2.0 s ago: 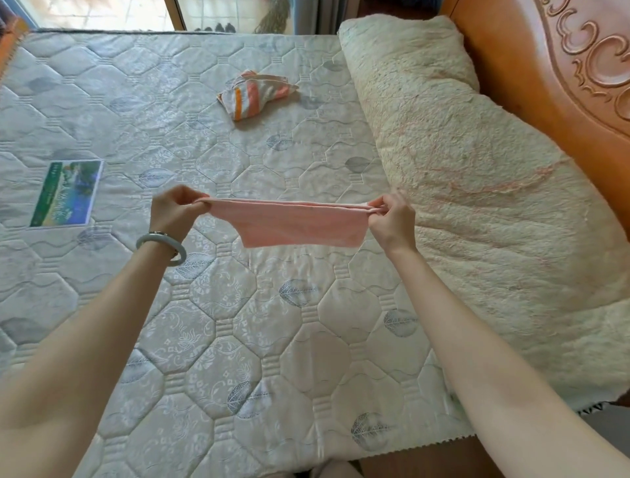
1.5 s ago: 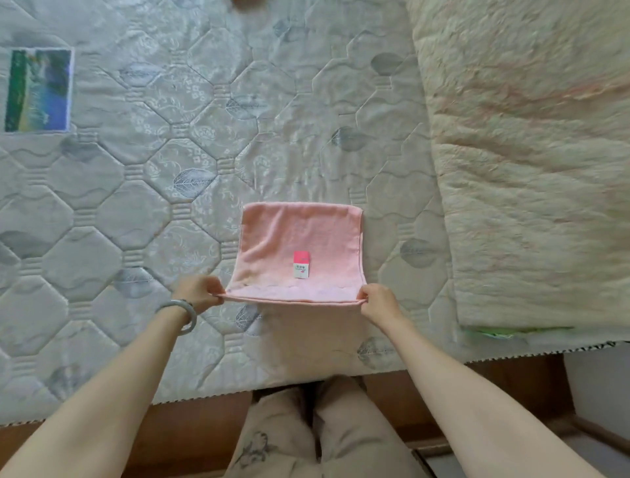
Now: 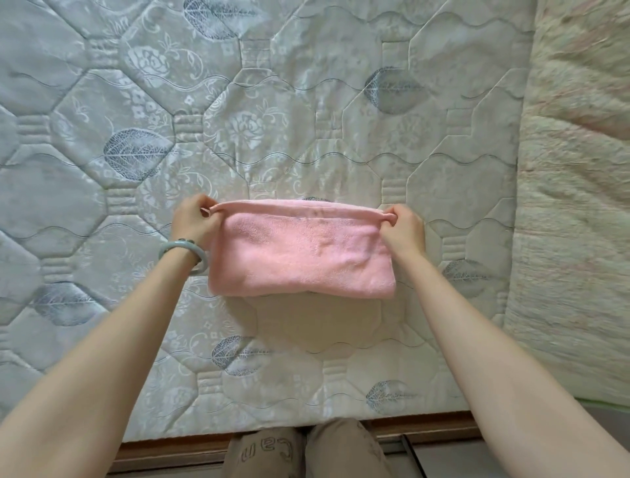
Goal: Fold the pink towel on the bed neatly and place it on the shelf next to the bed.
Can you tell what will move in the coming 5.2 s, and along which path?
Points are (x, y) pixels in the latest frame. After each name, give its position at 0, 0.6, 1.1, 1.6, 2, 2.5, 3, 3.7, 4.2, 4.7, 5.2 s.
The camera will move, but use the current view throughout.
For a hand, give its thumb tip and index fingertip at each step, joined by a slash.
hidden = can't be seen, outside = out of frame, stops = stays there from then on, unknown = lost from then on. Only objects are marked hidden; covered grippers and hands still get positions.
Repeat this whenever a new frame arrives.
pink towel: (302, 250) (302, 282) (300, 296) (302, 288) (299, 289) (299, 281) (301, 281) (304, 247) stops
left hand: (221, 211)/(220, 211) (203, 342)/(196, 338) (257, 348)/(241, 360) (303, 303)/(297, 287) (253, 317)/(237, 313) (229, 390)/(268, 344) (226, 353)/(231, 348) (228, 210)/(224, 215) (298, 256)/(291, 222) (281, 271)/(264, 220) (272, 238)/(247, 202)
right hand: (389, 224)/(382, 220) (388, 338)/(388, 338) (357, 347)/(346, 334) (371, 347)/(362, 340) (364, 346)/(357, 342) (359, 398)/(344, 361) (374, 353)/(360, 345) (390, 219)/(388, 215) (303, 253)/(303, 224) (342, 252)/(356, 219) (356, 255)/(372, 223)

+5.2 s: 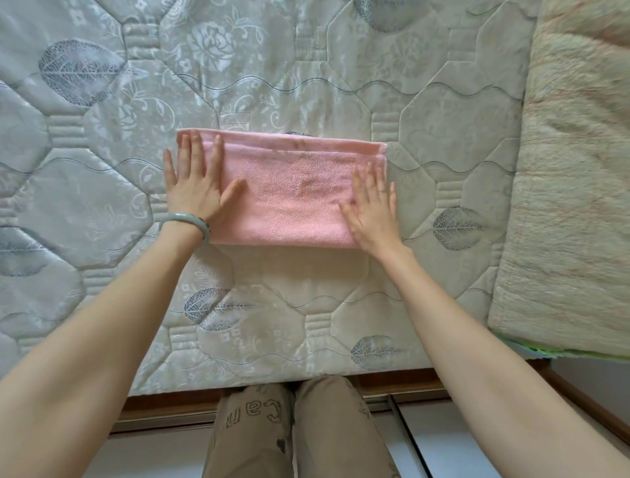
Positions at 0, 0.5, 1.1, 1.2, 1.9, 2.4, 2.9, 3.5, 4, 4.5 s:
pink towel: (283, 190) (281, 188) (275, 191) (253, 187) (226, 185) (229, 185) (229, 187) (205, 219) outside hidden
left hand: (246, 176)/(217, 135) (312, 229)/(297, 176) (289, 179)/(285, 168) (275, 170)/(280, 168) (183, 182)/(183, 157) (225, 195)/(211, 156) (190, 176)/(169, 174) (146, 198)/(171, 227) outside unknown
right hand: (342, 198)/(360, 163) (357, 205)/(373, 203) (327, 207)/(339, 162) (278, 207)/(303, 142) (217, 213)/(222, 176) (227, 219)/(233, 183) (264, 183)/(287, 175) (225, 225)/(237, 195) outside unknown

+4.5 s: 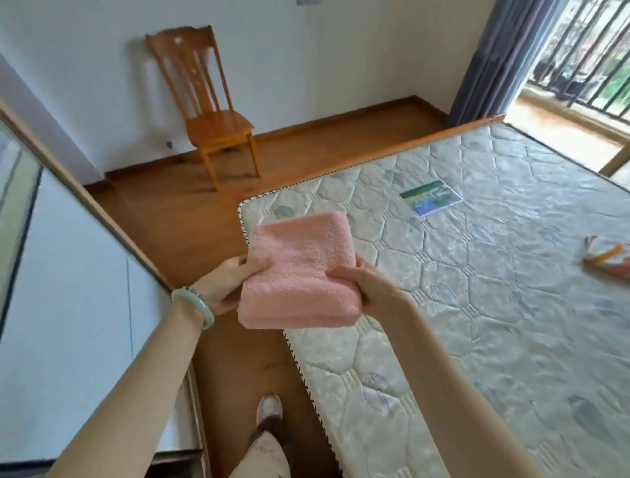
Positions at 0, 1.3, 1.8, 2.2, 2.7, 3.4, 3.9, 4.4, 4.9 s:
pink towel: (300, 270) (131, 115) (87, 83) (31, 66) outside outside outside outside outside
left hand: (276, 266)/(278, 268) (96, 92)/(104, 111) (54, 63)/(64, 71) outside outside outside outside outside outside
right hand: (323, 275)/(324, 255) (127, 77)/(127, 84) (85, 51)/(85, 62) (33, 36)/(29, 41) outside outside outside outside outside

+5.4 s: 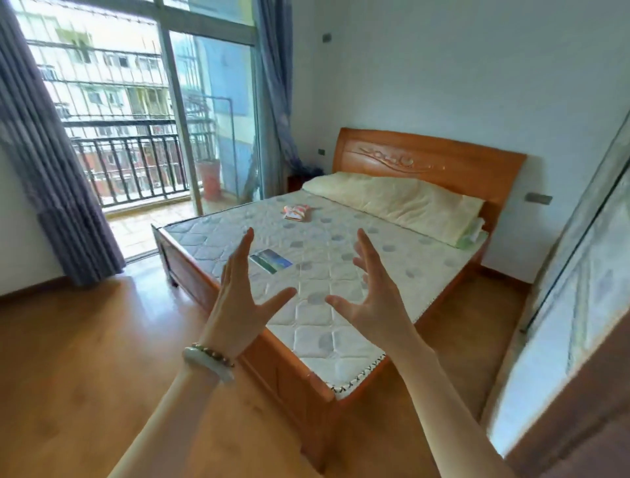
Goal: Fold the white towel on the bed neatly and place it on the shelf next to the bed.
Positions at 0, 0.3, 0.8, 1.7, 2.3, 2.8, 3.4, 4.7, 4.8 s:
left hand: (294, 291)/(252, 229) (188, 266)/(141, 215) (129, 225)/(93, 195) (69, 170)/(50, 154) (94, 162)/(82, 151) (105, 151)/(98, 141) (130, 148)/(130, 136) (230, 147)/(238, 138) (235, 147)/(244, 139)
right hand: (317, 297)/(354, 227) (220, 269)/(243, 209) (154, 228)/(166, 189) (86, 176)/(95, 153) (108, 165)/(117, 150) (118, 156)/(127, 144) (138, 147)/(148, 138) (231, 146)/(240, 141) (235, 146)/(242, 140)

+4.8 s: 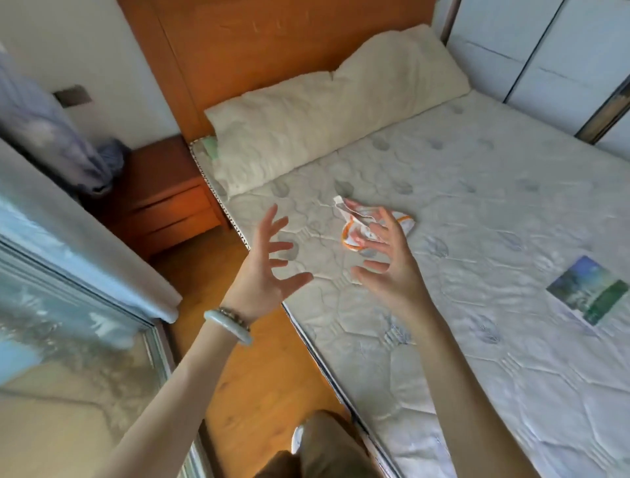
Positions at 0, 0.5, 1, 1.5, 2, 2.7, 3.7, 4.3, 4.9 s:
white towel with orange stripes: (372, 226) (372, 226) (372, 226) (372, 226) (368, 224) (372, 230) (382, 162) (395, 150) (339, 226)
left hand: (312, 278)/(275, 204) (320, 192)/(312, 146) (335, 171)/(341, 150) (334, 195)/(336, 193) (339, 214)/(340, 212) (341, 215)/(344, 213) (355, 124)/(356, 121) (374, 109)/(370, 108) (295, 208)/(294, 210)
right hand: (350, 268)/(377, 204) (353, 190)/(381, 161) (370, 179)/(393, 166) (379, 221)/(385, 220) (389, 229)/(390, 229) (386, 251)/(391, 246) (442, 164)/(443, 161) (459, 154)/(458, 152) (354, 271)/(351, 268)

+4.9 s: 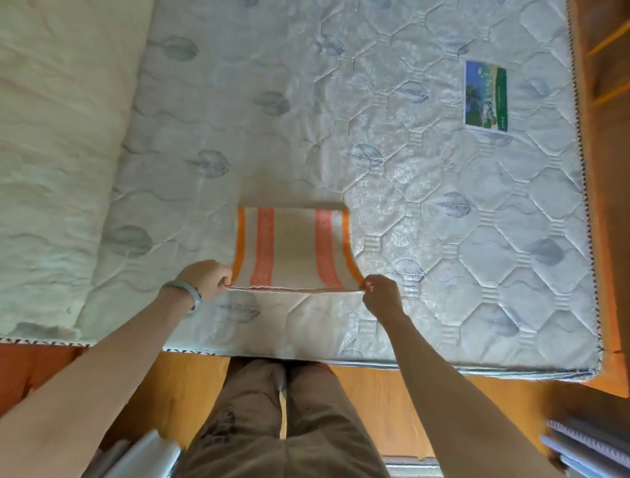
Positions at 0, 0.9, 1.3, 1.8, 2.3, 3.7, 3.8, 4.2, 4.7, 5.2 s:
white towel with orange stripes: (294, 249) (293, 259) (296, 255) (294, 255) (292, 255) (294, 256) (294, 254) (291, 255) (278, 241) (268, 248)
left hand: (221, 283)/(224, 289) (237, 234)/(236, 232) (243, 219)/(243, 218) (288, 267)/(278, 237) (279, 258)/(269, 231) (276, 248)/(262, 228) (296, 261)/(285, 234) (312, 278)/(298, 238) (284, 231)/(287, 233) (243, 237)/(241, 236)
right hand: (372, 292)/(361, 287) (351, 244)/(349, 242) (349, 230)/(347, 228) (285, 249)/(287, 233) (307, 250)/(316, 232) (325, 250)/(335, 234) (329, 249)/(342, 235) (337, 259)/(343, 259) (279, 242)/(290, 239) (273, 243)/(277, 224)

